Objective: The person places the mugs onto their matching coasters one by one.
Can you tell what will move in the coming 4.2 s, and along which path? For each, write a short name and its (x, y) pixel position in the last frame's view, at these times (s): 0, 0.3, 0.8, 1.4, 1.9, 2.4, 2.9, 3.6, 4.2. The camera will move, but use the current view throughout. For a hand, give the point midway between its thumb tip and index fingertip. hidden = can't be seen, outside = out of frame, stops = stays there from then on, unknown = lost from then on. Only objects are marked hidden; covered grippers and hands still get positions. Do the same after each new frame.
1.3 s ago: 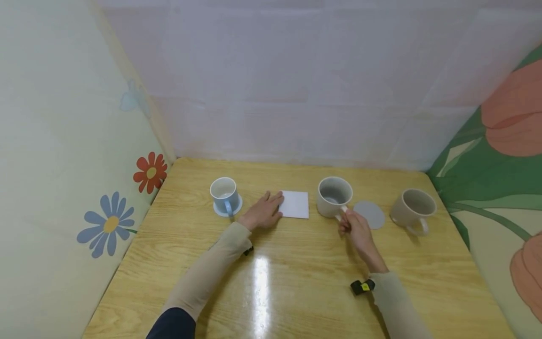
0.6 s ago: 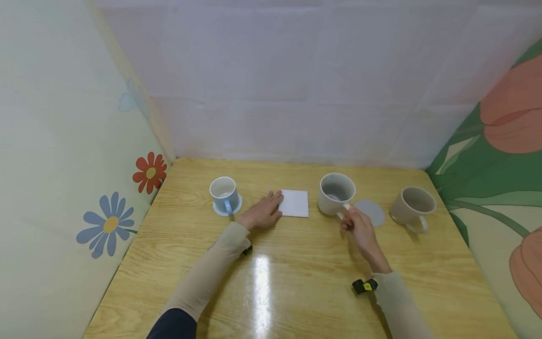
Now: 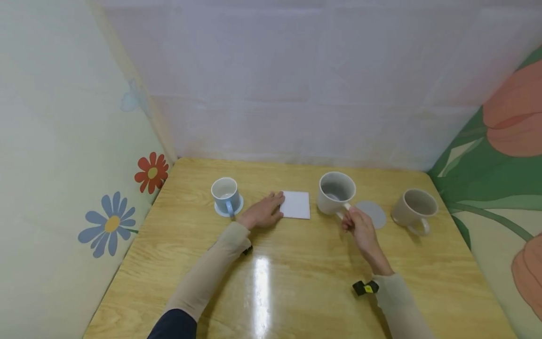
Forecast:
white mug: (336, 193) (335, 192) (331, 190) (326, 189) (322, 189) (318, 189) (314, 189) (309, 189) (304, 190)
right hand: (356, 216) (354, 215) (352, 214) (347, 212) (342, 211) (339, 212) (332, 212) (327, 211) (321, 211)

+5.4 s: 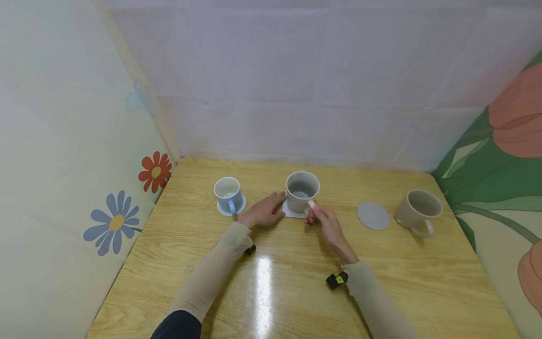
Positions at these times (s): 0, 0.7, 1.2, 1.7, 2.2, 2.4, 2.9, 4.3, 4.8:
right hand: (317, 213) (314, 214) (312, 214) (311, 214) (314, 215) (315, 215) (323, 214) (372, 210) (393, 207)

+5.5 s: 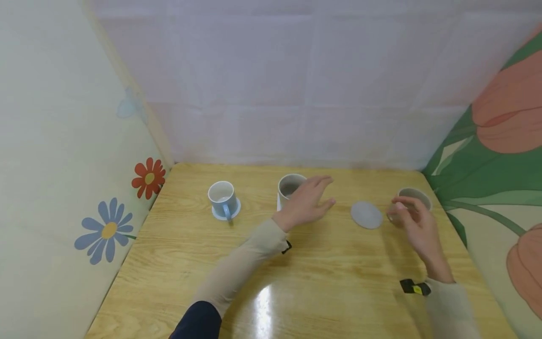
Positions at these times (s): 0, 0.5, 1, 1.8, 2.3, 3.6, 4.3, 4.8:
left hand: (339, 190) (353, 193) (357, 191) (366, 199) (367, 202) (365, 210) (365, 214) (364, 215)
right hand: (403, 203) (417, 206) (427, 208) (435, 214) (437, 219) (429, 227) (425, 226) (419, 224)

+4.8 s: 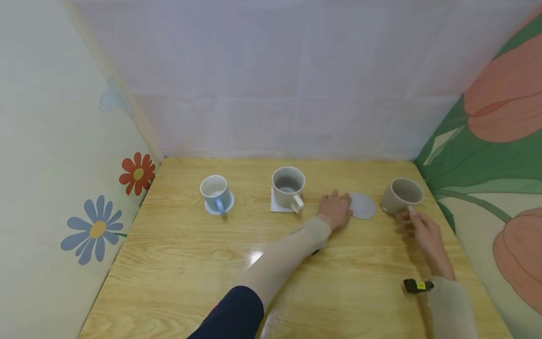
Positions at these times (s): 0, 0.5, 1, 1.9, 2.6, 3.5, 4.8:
right hand: (412, 215) (414, 215) (416, 216) (421, 216) (424, 216) (422, 213) (417, 211)

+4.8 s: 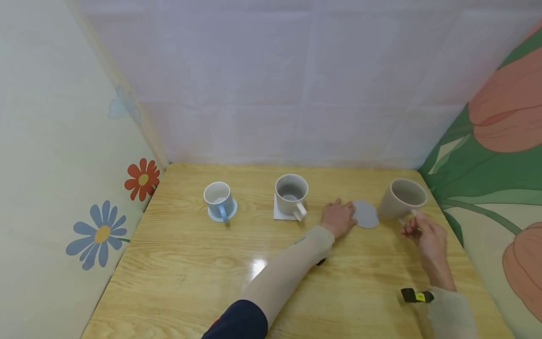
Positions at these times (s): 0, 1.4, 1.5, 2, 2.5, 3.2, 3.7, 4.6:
gray-beige mug: (402, 200) (396, 198) (395, 198) (392, 199) (389, 199) (385, 201) (382, 201) (378, 202)
right hand: (422, 220) (416, 219) (415, 219) (412, 220) (408, 219) (403, 221) (400, 221) (393, 222)

